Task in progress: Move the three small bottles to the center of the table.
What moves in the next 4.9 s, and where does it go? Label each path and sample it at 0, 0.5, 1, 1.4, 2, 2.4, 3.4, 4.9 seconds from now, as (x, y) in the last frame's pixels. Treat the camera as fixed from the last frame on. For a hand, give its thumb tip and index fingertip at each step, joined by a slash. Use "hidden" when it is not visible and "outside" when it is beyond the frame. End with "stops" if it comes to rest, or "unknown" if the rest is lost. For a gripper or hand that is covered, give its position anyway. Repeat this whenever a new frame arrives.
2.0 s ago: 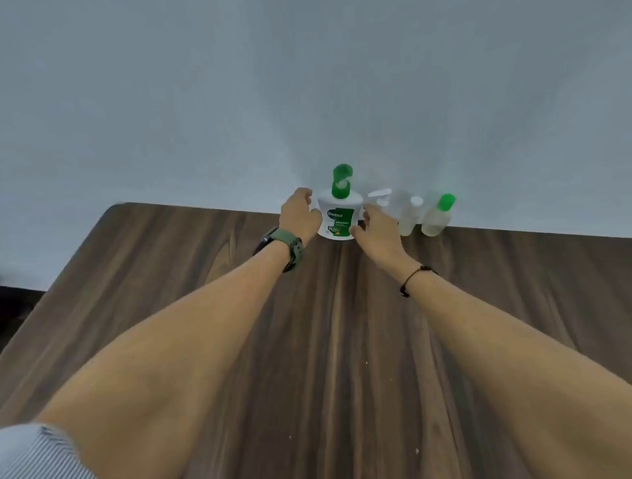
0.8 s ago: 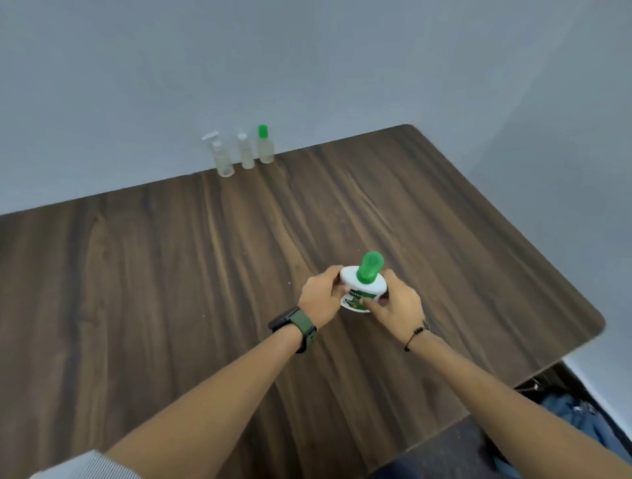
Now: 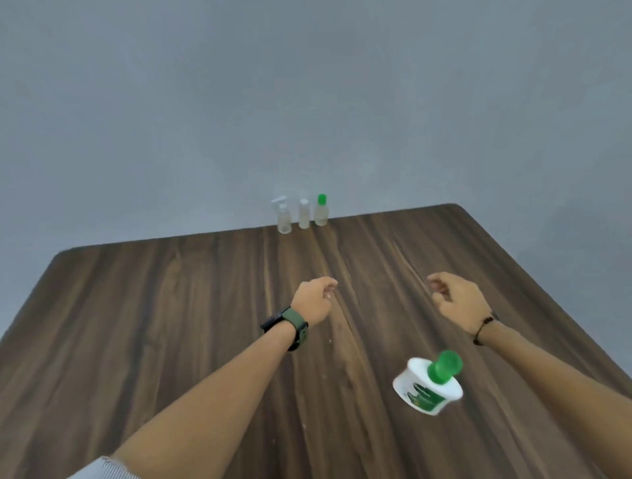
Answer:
small clear bottle with white pump: (283, 218) (283, 218) (285, 219) (245, 288) (196, 460) (198, 474) stops
small clear bottle with white cap: (304, 214) (304, 214) (304, 214) (304, 214) (304, 214) (304, 214) (304, 214) (253, 343)
left hand: (321, 297)/(333, 283) (262, 228)/(267, 220) (283, 226)/(281, 216) (232, 291)/(236, 281) (183, 463)/(191, 441) outside/(170, 457) (288, 233)/(288, 222) (230, 352)/(249, 345)
right hand: (437, 298)/(430, 282) (302, 232)/(302, 222) (287, 227)/(288, 221) (254, 290)/(251, 285) (218, 442)/(208, 430) (231, 441)/(216, 413) (327, 241)/(330, 226) (248, 348)/(246, 352)

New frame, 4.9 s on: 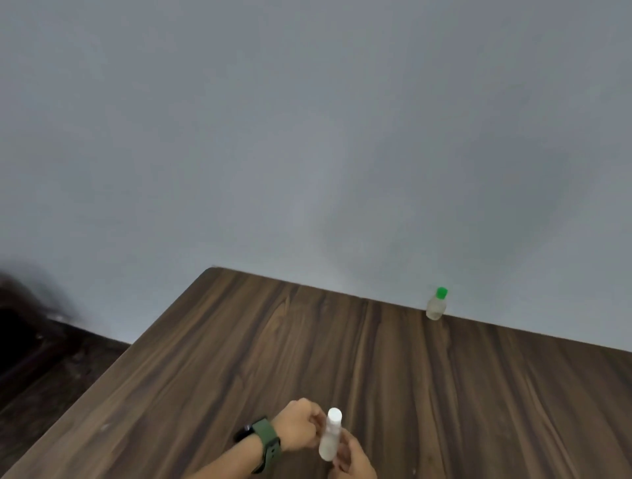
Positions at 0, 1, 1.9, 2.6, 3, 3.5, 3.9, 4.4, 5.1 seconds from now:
small clear bottle with white cap: (331, 435) outside hidden hidden outside stops
small clear oval bottle (green-capped): (436, 308) (436, 308) (436, 308) (433, 307) (417, 348) outside outside outside outside
small green bottle cap: (441, 293) (441, 293) (441, 293) (438, 296) (420, 333) (369, 469) outside outside outside
left hand: (306, 432)/(325, 432) outside/(290, 474) (419, 305)/(421, 299) (426, 310)/(425, 298) (404, 346)/(407, 339) (342, 477)/(352, 474) outside outside (361, 385)/(356, 341)
right hand: (324, 438)/(320, 440) outside/(317, 474) (465, 335)/(473, 312) (432, 321)/(440, 310) (413, 357)/(418, 347) outside outside outside (390, 410)/(408, 376)

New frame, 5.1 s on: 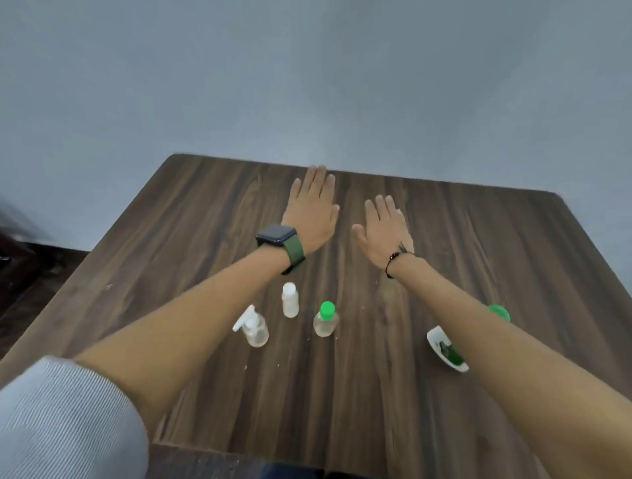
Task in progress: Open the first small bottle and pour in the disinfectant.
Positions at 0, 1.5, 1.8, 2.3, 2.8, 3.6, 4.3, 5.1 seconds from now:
white Dettol bottle with green pump: (452, 348) (452, 348) (452, 348) (452, 348) (452, 348) (461, 345) (413, 335) (412, 331)
small clear oval bottle (green-capped): (325, 324) hidden (343, 317) (343, 317) (349, 327) (428, 354) (397, 332) (384, 317)
small green bottle cap: (327, 310) (330, 314) (344, 310) (359, 286) (365, 309) (365, 309) hidden hidden
left hand: (333, 200)/(326, 168) (340, 331)/(341, 330) (348, 317)/(346, 304) (350, 318)/(345, 314) (362, 335)/(354, 319) (440, 366)/(439, 352) (407, 341)/(409, 318) (392, 328)/(379, 309)
right hand: (357, 222)/(371, 200) (317, 307)/(333, 310) (353, 312)/(335, 295) (364, 287)/(351, 284) (370, 311)/(363, 276) (480, 311)/(470, 307) (430, 293)/(419, 296) (424, 295)/(417, 306)

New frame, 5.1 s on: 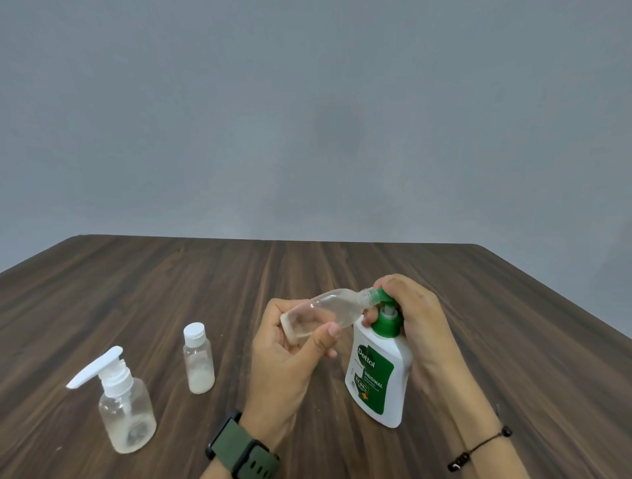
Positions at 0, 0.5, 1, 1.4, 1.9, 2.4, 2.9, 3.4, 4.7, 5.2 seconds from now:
small clear oval bottle (green-capped): (327, 313) (327, 315) (330, 323) (330, 323) (326, 329) (327, 328) (325, 324) stops
right hand: (376, 283)/(371, 302) (375, 286)/(371, 304) (376, 286)/(381, 297) (383, 280)/(378, 297) (383, 293)/(386, 299) (370, 295)/(362, 293) (372, 283)/(361, 287) (377, 278)/(365, 285) (379, 277)/(369, 288) (380, 281)/(370, 291)

